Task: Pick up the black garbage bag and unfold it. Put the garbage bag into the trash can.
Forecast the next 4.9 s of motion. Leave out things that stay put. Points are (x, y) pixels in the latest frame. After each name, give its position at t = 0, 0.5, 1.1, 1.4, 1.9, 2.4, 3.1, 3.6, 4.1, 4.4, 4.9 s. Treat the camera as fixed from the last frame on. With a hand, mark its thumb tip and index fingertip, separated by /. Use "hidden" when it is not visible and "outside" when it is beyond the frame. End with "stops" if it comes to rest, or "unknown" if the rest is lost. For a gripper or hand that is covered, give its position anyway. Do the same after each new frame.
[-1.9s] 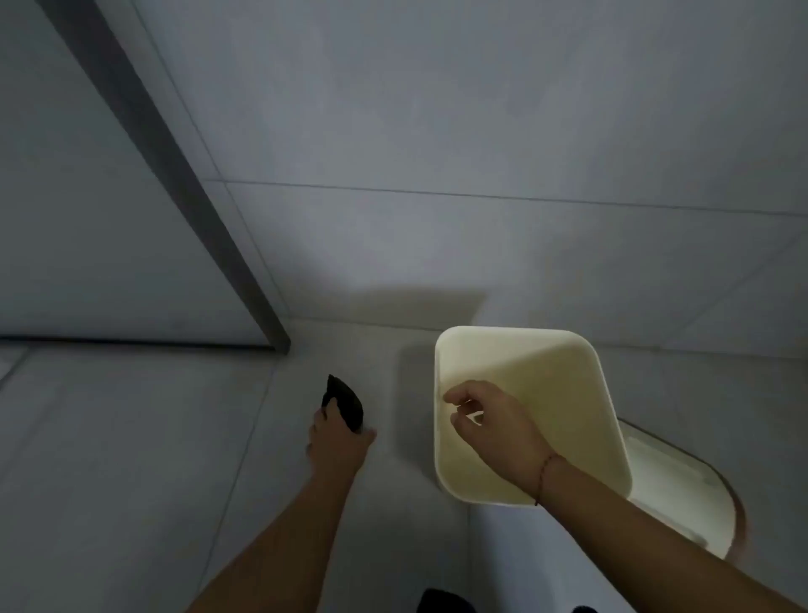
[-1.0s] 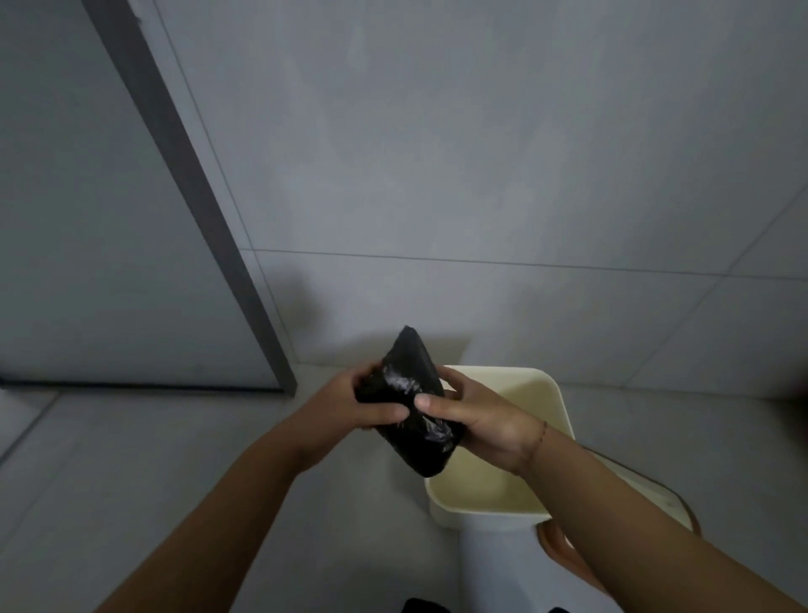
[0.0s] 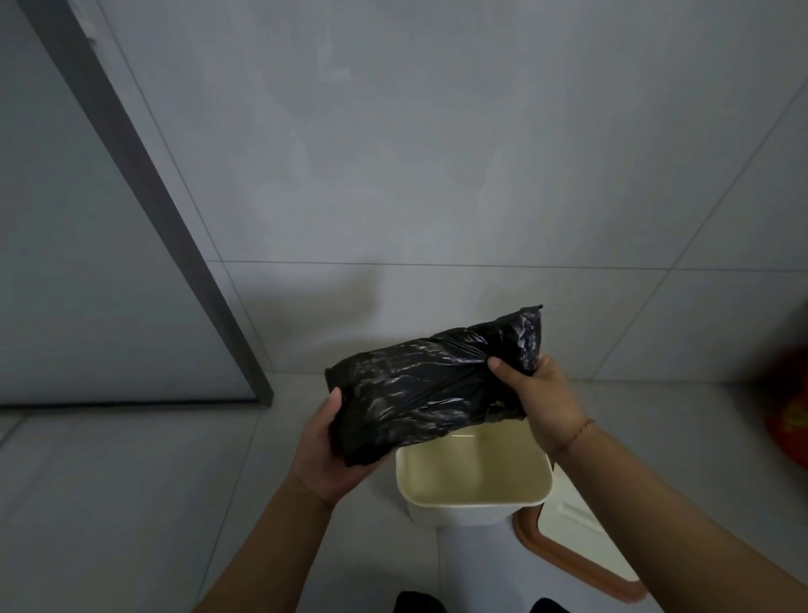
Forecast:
roll of black garbage bags: (355, 417) (336, 404) (288, 433) (261, 457) (290, 459) (334, 467) (329, 495) stops
black garbage bag: (452, 377) (456, 370) (474, 377) (479, 386) (506, 365) (510, 376) (499, 366) (494, 390) (486, 364) (493, 370) (499, 368)
left hand: (354, 384)/(393, 377) (327, 391)/(362, 370) (267, 399)/(315, 384) (237, 420)/(265, 416) (299, 456)/(292, 445) (328, 478)/(321, 462) (386, 435)/(435, 469) (380, 357)/(388, 359) (496, 307)/(493, 311) (497, 333)/(515, 343) (418, 329)/(422, 335)
right hand: (490, 361)/(486, 349) (518, 359)/(513, 346) (581, 352)/(580, 342) (598, 356)/(597, 344) (581, 339)/(571, 322) (571, 353)/(556, 336) (549, 342)/(529, 319) (588, 421)/(582, 403) (481, 324)/(485, 312) (507, 340)/(503, 328) (592, 339)/(589, 348)

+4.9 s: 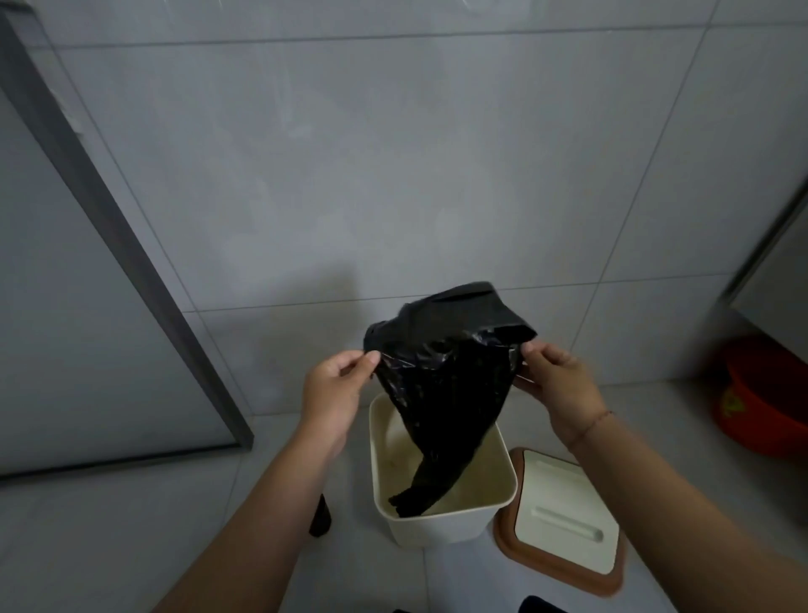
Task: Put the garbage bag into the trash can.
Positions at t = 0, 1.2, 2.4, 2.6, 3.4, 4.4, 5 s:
black garbage bag: (447, 379) (444, 421) (463, 411) (434, 416) (440, 468) (457, 447) (428, 434)
left hand: (376, 352)/(380, 358) (421, 348)/(419, 350) (387, 360)/(375, 357) (352, 359)/(357, 356) (425, 452)/(409, 369) (408, 355)/(433, 385) (338, 413)/(363, 389)
right hand: (521, 346)/(517, 354) (453, 369)/(459, 391) (502, 333)/(492, 348) (463, 396)/(467, 356) (488, 367)/(480, 374) (427, 481)/(422, 442) (445, 445)/(432, 423)

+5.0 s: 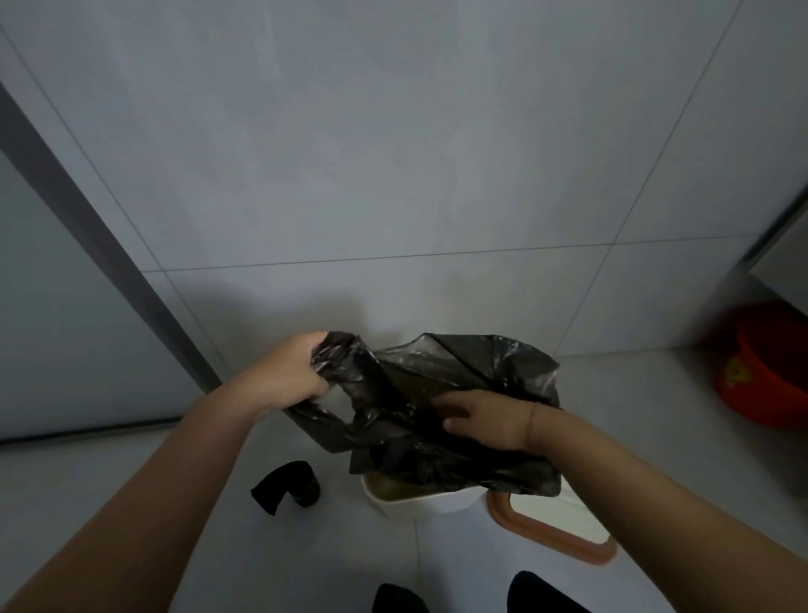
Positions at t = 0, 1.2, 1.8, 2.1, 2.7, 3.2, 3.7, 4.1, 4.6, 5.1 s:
black garbage bag: (423, 411) (416, 416) (422, 427) (429, 430) (420, 397) (425, 416) (424, 423) (419, 418) stops
left hand: (322, 388)/(350, 362) (368, 380)/(353, 387) (314, 391)/(328, 390) (345, 381)/(350, 399) (343, 356)/(351, 369) (356, 431)/(358, 445) (368, 451)/(383, 470) (366, 482)/(371, 483) (401, 461)/(384, 420) (370, 510)/(369, 496)
right hand: (442, 422)/(427, 397) (431, 379)/(486, 342) (508, 404)/(486, 386) (507, 370)/(501, 380) (480, 338)/(479, 342) (483, 392)/(490, 405) (495, 418)/(495, 439) (500, 433)/(501, 434) (487, 424)/(465, 391) (491, 452)/(481, 433)

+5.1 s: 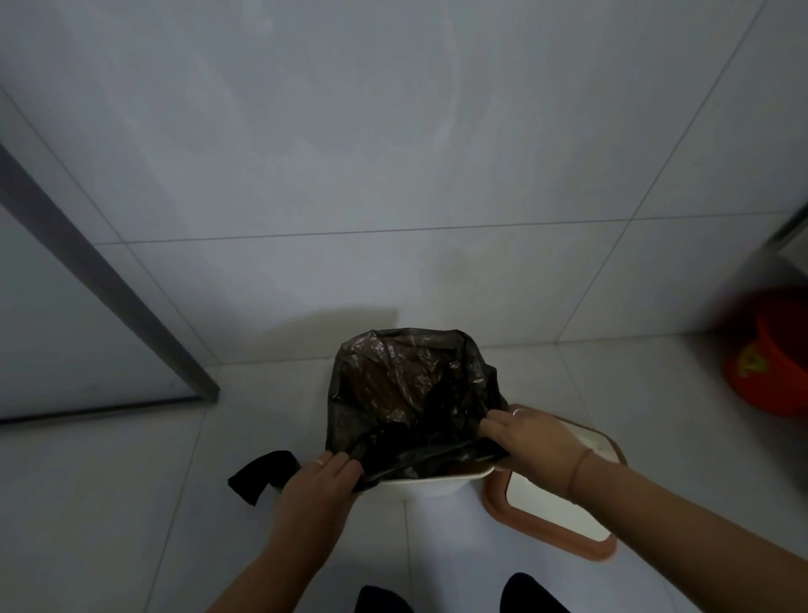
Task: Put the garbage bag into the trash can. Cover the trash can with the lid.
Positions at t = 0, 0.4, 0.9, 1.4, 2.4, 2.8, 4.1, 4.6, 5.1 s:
cream and brown trash can lid: (553, 493) (553, 493) (553, 493) (553, 493) (553, 493) (553, 493) (553, 493) (562, 458) (574, 456)
left hand: (355, 511)/(353, 498) (353, 473)/(353, 501) (354, 560)/(366, 505) (353, 575)/(383, 501) (304, 454)/(311, 449) (352, 402)/(349, 384) (346, 410)/(326, 393) (349, 419)/(348, 392) (352, 420)/(349, 390)
right hand: (489, 450)/(478, 428) (517, 470)/(502, 470) (488, 474)/(488, 469) (505, 491)/(501, 481) (534, 422)/(520, 408) (421, 451)/(404, 422) (589, 456)/(602, 451) (622, 471)/(623, 478) (625, 505)/(625, 518)

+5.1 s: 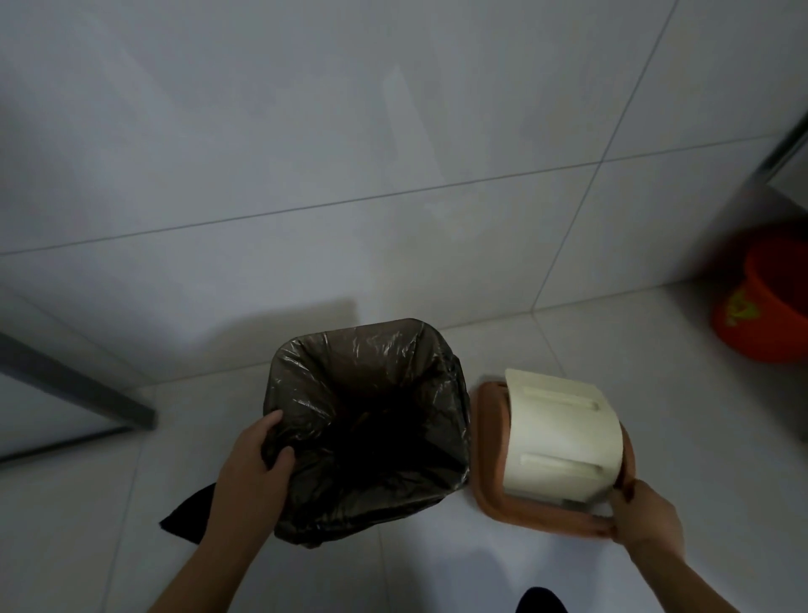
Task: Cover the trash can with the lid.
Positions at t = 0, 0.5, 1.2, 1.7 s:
cream and brown trash can lid: (553, 452) (620, 393) (336, 422) (339, 428)
left hand: (288, 445)/(282, 408) (291, 452)/(279, 412) (236, 415)/(270, 417) (286, 456)/(283, 428)
right hand: (616, 490)/(617, 504) (677, 430)/(679, 444) (437, 418)/(446, 413) (449, 425)/(455, 420)

